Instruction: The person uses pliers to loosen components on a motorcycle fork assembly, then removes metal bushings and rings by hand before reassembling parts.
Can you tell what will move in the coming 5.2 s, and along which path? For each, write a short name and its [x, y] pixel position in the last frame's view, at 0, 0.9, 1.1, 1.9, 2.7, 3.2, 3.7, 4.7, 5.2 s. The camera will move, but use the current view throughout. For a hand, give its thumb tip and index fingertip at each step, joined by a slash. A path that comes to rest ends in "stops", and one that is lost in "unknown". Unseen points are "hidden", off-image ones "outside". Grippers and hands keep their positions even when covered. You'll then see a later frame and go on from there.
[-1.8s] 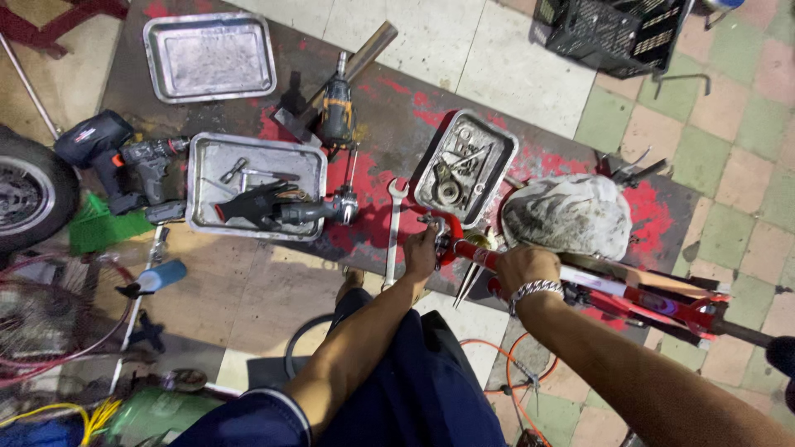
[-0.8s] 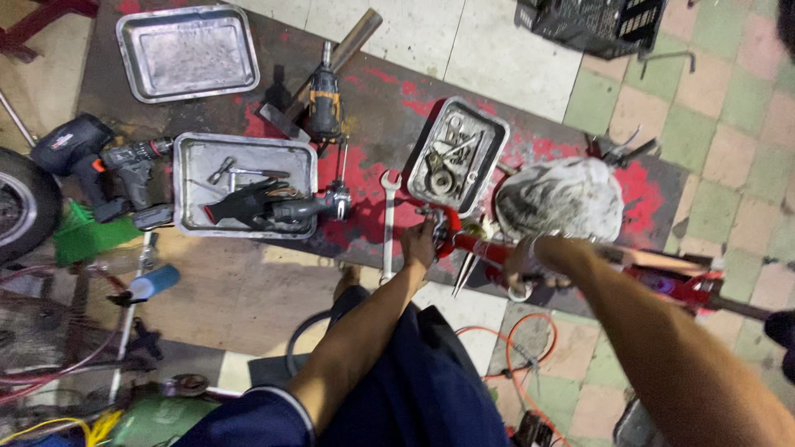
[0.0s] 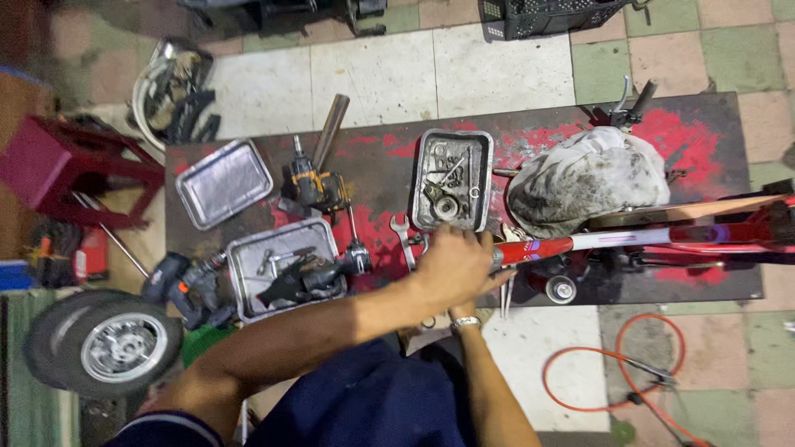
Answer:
silver headset ring nut: hidden [501, 245] [495, 242] hidden [491, 252] [488, 258] [453, 260] stops
left hand: [501, 271]/[473, 241] [476, 272]/[491, 246] [485, 264]/[488, 238] [473, 280]/[487, 257] [475, 283]/[489, 262] [458, 281]/[480, 271] [411, 208]/[409, 208] [410, 250]/[419, 257] [413, 247]/[420, 257]
right hand: [444, 284]/[452, 272] [425, 260]/[428, 243] [426, 258]/[430, 240] [405, 268]/[426, 247] [401, 274]/[410, 261] [402, 278]/[416, 261] [427, 278]/[445, 265] [473, 263]/[453, 237] [481, 272]/[454, 243]

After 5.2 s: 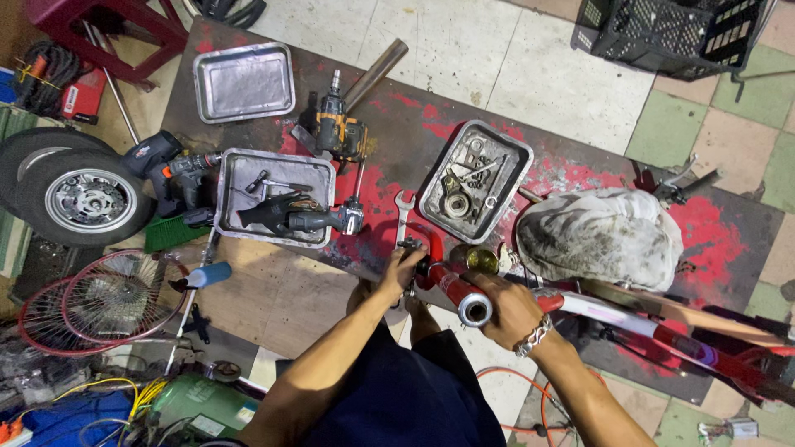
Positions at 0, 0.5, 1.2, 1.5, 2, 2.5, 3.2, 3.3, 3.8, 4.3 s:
large silver slip-joint pliers: [509, 263] [509, 263] [509, 263] [509, 263] [519, 292] [522, 385] outside outside outside outside
silver headset ring nut: [475, 310] [475, 310] [475, 310] [475, 310] [475, 310] [475, 310] [475, 310] [475, 310] [475, 310] [455, 319]
red front fork: [431, 252] [434, 253] [417, 267] [418, 261] [412, 263] [419, 261] [421, 262] [422, 259] [424, 257] [426, 254]
left hand: [423, 248]/[427, 259] [433, 254]/[420, 247] [410, 272]/[410, 269] [412, 272]/[409, 270] [406, 265]/[403, 263] [416, 256]/[415, 262] [417, 254]/[418, 265] [415, 252]/[415, 264] [419, 251]/[414, 263] [423, 239]/[421, 253]
right hand: [482, 317]/[468, 275] [476, 317]/[480, 261] [454, 329]/[466, 327] [448, 310]/[456, 309] [464, 299]/[468, 300] [474, 344]/[467, 354] [449, 443]/[441, 417] [453, 433]/[442, 407] [475, 403]/[458, 378] [468, 426]/[461, 418]

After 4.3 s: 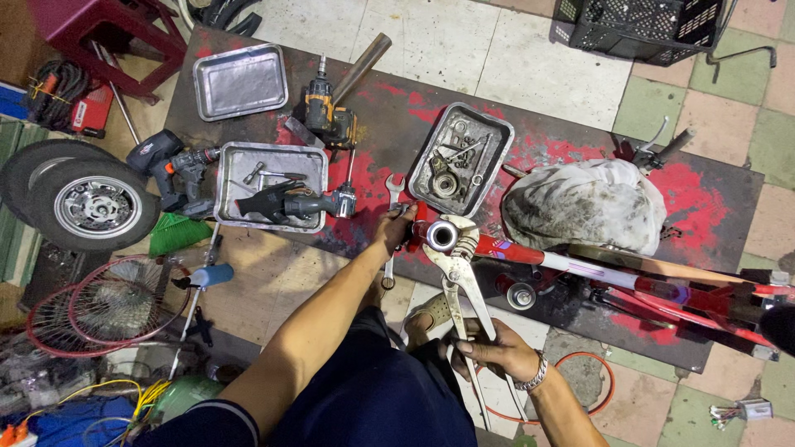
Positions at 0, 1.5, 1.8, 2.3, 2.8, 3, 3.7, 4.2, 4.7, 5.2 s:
large silver slip-joint pliers: [465, 298] [459, 290] [467, 288] [472, 282] [466, 272] [458, 268] [434, 262] [463, 264] [480, 245] [428, 216]
right hand: [462, 347]/[455, 344] [474, 343]/[464, 337] [473, 345]/[453, 327] [475, 337]/[454, 299] [465, 330]/[468, 339] [452, 329]/[459, 346] [432, 329]/[416, 341] [475, 331]/[461, 338] [461, 334]/[469, 334] [379, 302]/[364, 308]

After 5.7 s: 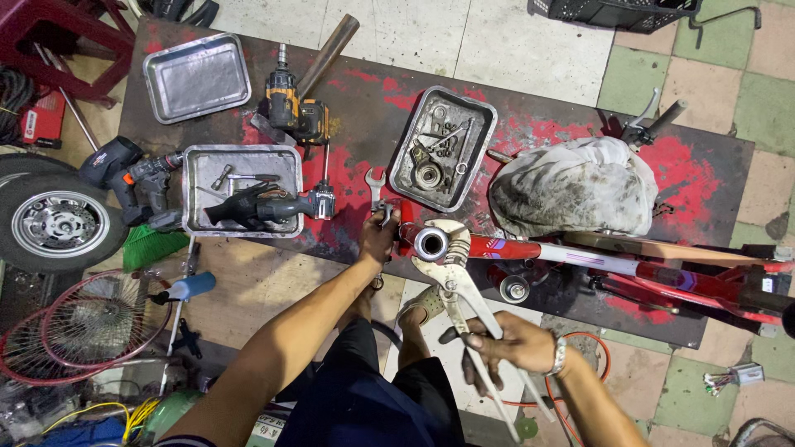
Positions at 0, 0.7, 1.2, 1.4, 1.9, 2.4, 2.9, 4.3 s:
large silver slip-joint pliers: [467, 310] [469, 305] [472, 305] [472, 304] [468, 304] [459, 309] [366, 299] [415, 315]
silver headset ring nut: [431, 243] [431, 244] [432, 245] [433, 244] [432, 246] [429, 247] [443, 255] [434, 246]
right hand: [468, 342]/[455, 343] [477, 335]/[461, 341] [482, 342]/[456, 336] [481, 340]/[456, 337] [475, 341]/[458, 340] [453, 342]/[460, 348] [344, 292]/[328, 292] [384, 339]/[388, 341]

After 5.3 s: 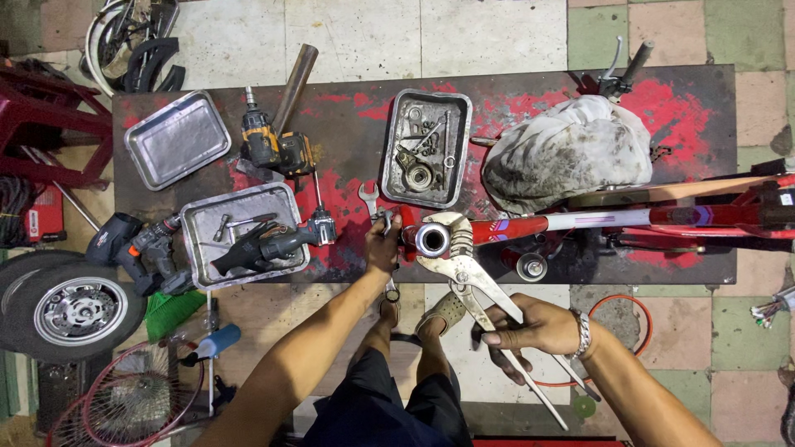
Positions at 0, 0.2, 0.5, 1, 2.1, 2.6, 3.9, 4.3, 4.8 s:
large silver slip-joint pliers: [478, 298] [472, 306] [406, 315] [436, 311] [474, 306] [386, 294] [499, 279] [464, 304] [379, 306]
right hand: [482, 341]/[483, 346] [476, 346]/[486, 339] [383, 336]/[385, 336] [422, 348]/[408, 350] [472, 338]/[486, 337] [355, 311]/[350, 312] [511, 316]/[518, 316] [452, 341]/[463, 339] [359, 310]/[341, 315]

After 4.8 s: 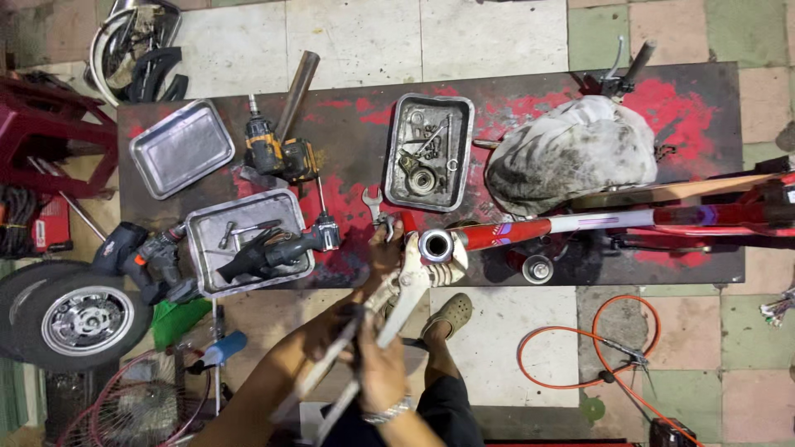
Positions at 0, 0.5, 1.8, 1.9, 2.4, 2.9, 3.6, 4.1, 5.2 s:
large silver slip-joint pliers: [385, 310] [468, 313] [377, 301] [381, 304] [447, 320] [501, 287] [372, 304] [463, 324] [488, 301]
silver headset ring nut: [435, 245] [432, 247] [451, 247] [451, 250] [434, 245] [437, 246] [448, 247] [433, 250] [439, 247]
right hand: [366, 314]/[347, 319] [466, 340]/[457, 355] [357, 297]/[347, 304] [357, 300]/[346, 308] [435, 356]/[426, 361] [513, 334]/[526, 335] [351, 296]/[342, 302] [451, 367]/[445, 365] [500, 328]/[482, 328]

